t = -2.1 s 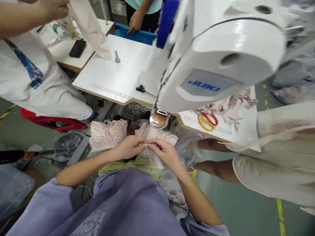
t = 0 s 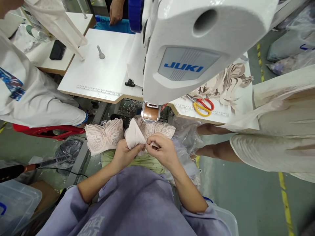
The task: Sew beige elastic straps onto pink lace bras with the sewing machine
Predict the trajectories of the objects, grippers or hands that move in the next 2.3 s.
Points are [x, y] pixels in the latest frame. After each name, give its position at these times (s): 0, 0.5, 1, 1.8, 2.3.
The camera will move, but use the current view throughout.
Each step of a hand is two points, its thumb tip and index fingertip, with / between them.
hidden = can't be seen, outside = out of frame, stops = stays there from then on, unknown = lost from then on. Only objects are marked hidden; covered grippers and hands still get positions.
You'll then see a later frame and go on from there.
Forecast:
pink lace bra: [135, 135] [138, 135] [140, 133] [145, 136] [145, 132]
left hand: [144, 144]/[143, 149] [145, 145]/[141, 149] [145, 143]/[143, 146] [151, 139]/[147, 141] [124, 135]/[132, 120]
right hand: [147, 144]/[147, 147] [148, 145]/[147, 148] [155, 144]/[156, 143] [152, 142]/[150, 142] [157, 132]/[153, 131]

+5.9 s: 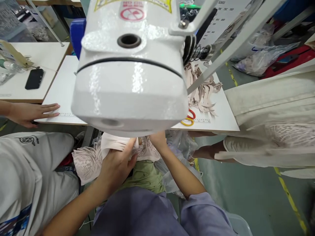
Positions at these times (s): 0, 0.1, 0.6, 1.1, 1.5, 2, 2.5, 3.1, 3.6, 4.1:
pink lace bra: [118, 144] [117, 144] [121, 147] [141, 165] [144, 164] [142, 166] [139, 162] [132, 163] [127, 162] [127, 161]
red and yellow scissors: [188, 117] [188, 117] [188, 117] [188, 117] [188, 117] [188, 117] [179, 117] [151, 174] [153, 176] [144, 170]
left hand: [133, 153]/[133, 134] [133, 154]/[133, 135] [141, 164]/[126, 145] [144, 178]/[144, 176] [140, 165]/[139, 173] [142, 160]/[140, 169] [136, 155]/[135, 164] [133, 157]/[133, 165] [127, 156]/[124, 165] [128, 155]/[128, 163]
right hand: [145, 120]/[147, 114] [145, 123]/[147, 118] [140, 149]/[143, 142] [143, 180]/[145, 183] [146, 164]/[143, 157] [143, 164]/[140, 165] [183, 119]/[182, 111] [153, 177]/[152, 166] [156, 182]/[153, 169] [147, 175]/[145, 165]

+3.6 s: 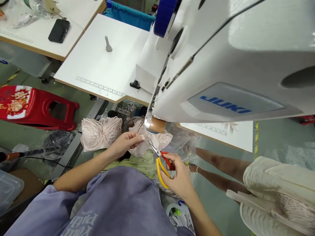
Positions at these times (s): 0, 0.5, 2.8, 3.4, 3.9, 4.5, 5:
pink lace bra: [141, 142] [139, 142] [139, 124] [139, 122] [139, 123] [137, 121] [140, 122]
red and yellow scissors: [162, 162] [153, 155] [214, 123] stops
left hand: [144, 137]/[137, 144] [142, 136]/[140, 144] [151, 144]/[154, 128] [152, 142]/[155, 123] [151, 142]/[154, 123] [149, 140]/[153, 122] [152, 140]/[157, 122]
right hand: [162, 168]/[162, 156] [154, 159]/[154, 150] [166, 113]/[163, 110] unknown

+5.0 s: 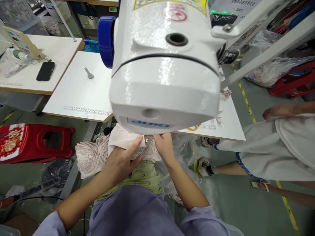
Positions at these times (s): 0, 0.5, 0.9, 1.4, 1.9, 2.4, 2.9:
pink lace bra: [125, 139] [129, 140] [138, 152] [152, 167] [136, 174] [146, 176] [162, 186]
left hand: [141, 155]/[141, 136] [142, 155]/[130, 131] [151, 170]/[147, 151] [141, 182]/[157, 175] [133, 184]/[130, 190] [134, 165]/[124, 165] [157, 179]/[154, 179]
right hand: [152, 127]/[150, 124] [151, 130]/[151, 127] [151, 148]/[149, 145] [153, 162]/[151, 163] [145, 182]/[144, 186] [153, 174]/[152, 176] [177, 183]/[182, 170]

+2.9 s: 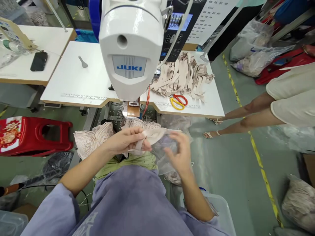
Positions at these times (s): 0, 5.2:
pink lace bra: [148, 140] outside
right hand: [163, 143]/[167, 135] [266, 123]/[258, 126]

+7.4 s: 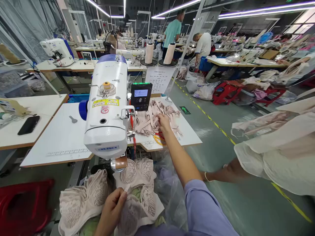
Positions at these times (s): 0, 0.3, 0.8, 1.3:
pink lace bra: [139, 208] [138, 209] [143, 202] [148, 194]
beige elastic strap: [158, 117] [168, 117] [162, 145] [148, 177]
left hand: [127, 192]/[121, 205] [125, 191]/[124, 197] unknown
right hand: [156, 114]/[159, 115] [172, 109]/[170, 113] [159, 150]/[159, 154] [149, 181]/[141, 190]

